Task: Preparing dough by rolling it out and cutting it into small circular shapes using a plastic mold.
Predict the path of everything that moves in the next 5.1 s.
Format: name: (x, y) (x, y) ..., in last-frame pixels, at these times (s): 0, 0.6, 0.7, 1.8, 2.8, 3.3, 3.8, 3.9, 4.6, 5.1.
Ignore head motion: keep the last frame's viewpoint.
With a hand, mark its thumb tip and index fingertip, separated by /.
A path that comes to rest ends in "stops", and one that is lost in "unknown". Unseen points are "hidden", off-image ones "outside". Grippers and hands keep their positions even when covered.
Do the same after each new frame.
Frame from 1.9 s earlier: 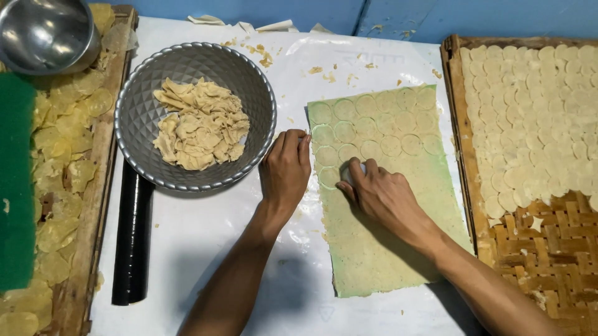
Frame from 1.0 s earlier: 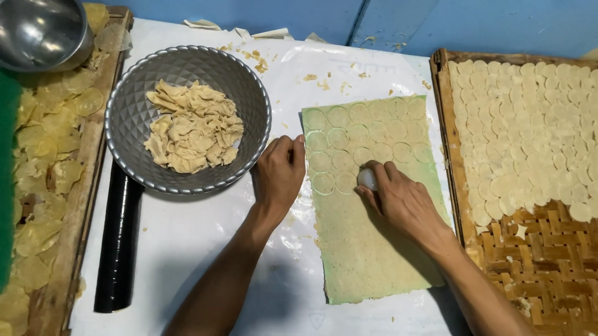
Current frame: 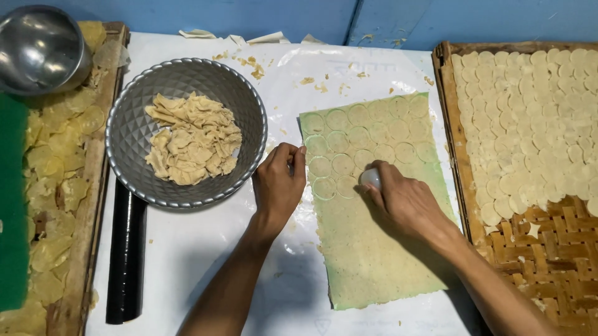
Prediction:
small white plastic round mold: (371, 178) (389, 177) (388, 176) (410, 177) (423, 186) (424, 178) (417, 172) (416, 169) (313, 206) (308, 194)
green mat with rolled dough sheet: (377, 198) (377, 198) (377, 198) (377, 198) (377, 205) (363, 202) (362, 200) (363, 199) (366, 192) (366, 187)
left hand: (301, 149)/(299, 161) (302, 151)/(300, 162) (303, 152)/(300, 163) (302, 154)/(301, 164) (298, 156)/(301, 156) (283, 151)/(286, 150) (283, 151)/(286, 150) (283, 151)/(287, 150) (285, 144)/(290, 139) (287, 144)/(292, 139)
right hand: (364, 191)/(368, 173) (389, 187)/(392, 165) (383, 181)/(392, 167) (407, 182)/(412, 168) (419, 193)/(428, 181) (417, 188)/(427, 167) (411, 178)/(423, 169) (410, 175)/(423, 165) (309, 221)/(312, 194) (301, 209)/(312, 188)

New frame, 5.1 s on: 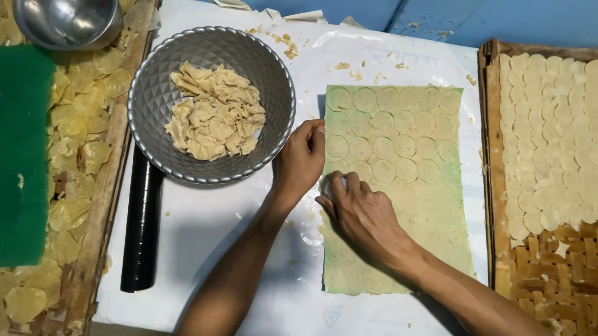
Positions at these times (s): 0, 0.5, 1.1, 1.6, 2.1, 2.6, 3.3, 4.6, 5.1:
small white plastic round mold: (334, 186) (362, 200) (360, 187) (362, 196) (364, 200) (366, 202) (388, 207) (400, 208) (383, 202)
left hand: (320, 131)/(324, 126) (322, 134)/(327, 129) (323, 131)/(328, 127) (331, 139)/(328, 136) (320, 137)/(324, 137) (323, 134)/(317, 139) (323, 137)/(324, 136) (310, 141)/(305, 117) (322, 141)/(322, 139)
right hand: (325, 200)/(338, 179) (353, 212)/(365, 188) (347, 199)/(361, 183) (357, 205)/(365, 182) (357, 209)/(365, 186) (362, 209)/(369, 188) (382, 217)/(396, 198) (393, 221)/(404, 197) (379, 212)/(386, 188)

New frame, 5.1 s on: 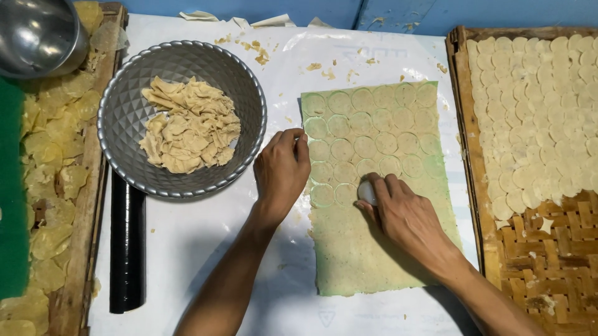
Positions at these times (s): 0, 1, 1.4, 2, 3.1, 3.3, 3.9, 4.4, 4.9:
small white plastic round mold: (367, 192) (374, 190) (383, 190) (378, 181) (399, 182) (454, 179) (424, 184) (437, 218) (408, 277)
green mat with rolled dough sheet: (379, 184) (380, 187) (366, 181) (366, 177) (366, 179) (366, 179) (365, 177) (366, 177) (371, 162)
left hand: (301, 138)/(302, 136) (307, 142)/(313, 147) (295, 137)/(303, 141) (295, 138)/(302, 143) (294, 138)/(301, 144) (295, 138)/(301, 144) (295, 138)/(303, 143) (296, 132)/(298, 145) (297, 128)/(291, 154)
right hand: (364, 202)/(370, 179) (370, 200)/(375, 177) (377, 202)/(386, 178) (366, 188)/(379, 177) (394, 189)/(401, 176) (450, 179)/(459, 168) (420, 190)/(433, 179) (435, 221)/(443, 204) (403, 287)/(408, 264)

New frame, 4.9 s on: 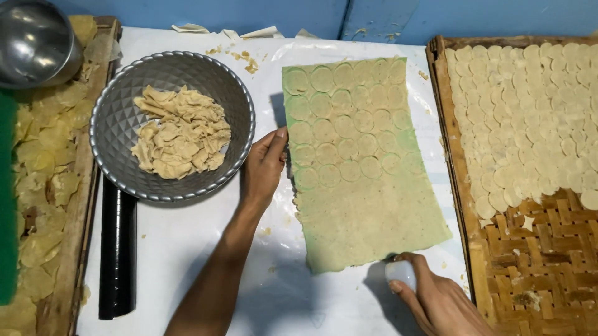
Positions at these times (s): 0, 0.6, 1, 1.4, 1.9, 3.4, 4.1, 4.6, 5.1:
small white plastic round mold: (400, 274) (329, 202) (311, 193) (311, 191) (338, 197) (357, 185) (381, 177) (378, 185) (377, 183)
left hand: (283, 132)/(279, 158) (287, 136)/(287, 123) (282, 135)/(287, 124) (283, 134)/(288, 124) (283, 136)/(289, 126) (282, 139)/(289, 128) (281, 140)/(289, 128) (282, 143)/(290, 131) (283, 144)/(290, 134)
right hand: (395, 284)/(399, 262) (321, 216)/(331, 186) (301, 204)/(317, 181) (300, 200)/(311, 183) (335, 211)/(340, 184) (346, 195)/(362, 180) (379, 191)/(384, 170) (372, 194)/(379, 177) (366, 191)/(376, 180)

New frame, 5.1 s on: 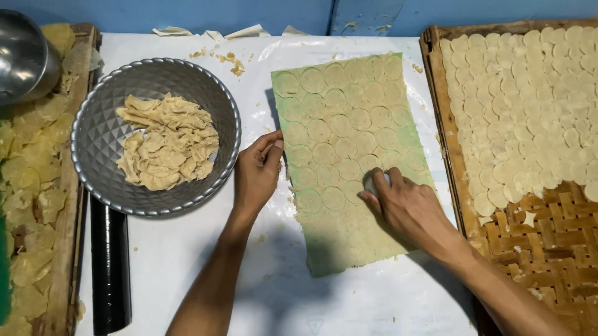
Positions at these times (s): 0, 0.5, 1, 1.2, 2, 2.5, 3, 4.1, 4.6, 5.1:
small white plastic round mold: (375, 184) (405, 184) (400, 181) (400, 179) (421, 177) (420, 244) (401, 259) (309, 203) (342, 210) (337, 204)
green mat with rolled dough sheet: (352, 161) (355, 163) (353, 161) (353, 161) (352, 158) (352, 162) (347, 148) stops
left hand: (276, 147)/(284, 136) (277, 147)/(285, 137) (277, 146)/(286, 137) (278, 145)/(285, 137) (283, 141)/(287, 134) (284, 140)/(287, 132) (276, 140)/(280, 122) (279, 140)/(282, 129) (278, 141)/(281, 125) (280, 141)/(283, 130)
right hand: (363, 193)/(374, 181) (400, 197)/(407, 177) (389, 190)/(399, 176) (391, 192)/(398, 176) (412, 185)/(424, 177) (415, 251)/(405, 230) (391, 267)/(394, 248) (302, 216)/(312, 193) (334, 223)/(343, 194) (330, 219)/(337, 196)

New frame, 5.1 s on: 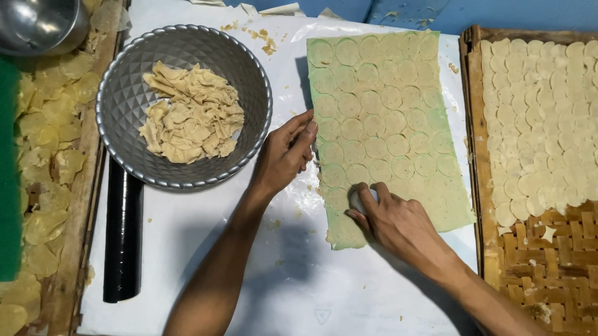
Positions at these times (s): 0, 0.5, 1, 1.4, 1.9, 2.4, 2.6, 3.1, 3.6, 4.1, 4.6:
small white plastic round mold: (362, 198) (395, 198) (389, 193) (387, 191) (418, 197) (426, 194) (415, 189) (411, 188) (433, 194) (426, 189) (428, 185)
green mat with rolled dough sheet: (382, 137) (384, 140) (385, 136) (382, 137) (384, 144) (379, 138) (377, 137) (382, 138) (378, 144) (369, 141) (370, 136)
left hand: (315, 126)/(316, 115) (315, 126)/(315, 115) (315, 125)/(316, 114) (315, 125)/(316, 114) (314, 131)/(316, 112) (310, 131)/(311, 111) (311, 134)/(311, 113) (310, 137)/(309, 117) (309, 138)/(307, 117) (302, 130)/(299, 113) (304, 131)/(301, 115)
right hand: (353, 212)/(361, 189) (387, 212)/(397, 187) (379, 200)/(394, 184) (374, 202)/(386, 182) (415, 210)/(422, 188) (421, 206)/(427, 180) (409, 200)/(414, 179) (400, 199)/(412, 185) (433, 203)/(437, 188) (422, 199)/(426, 178) (417, 194)/(427, 184)

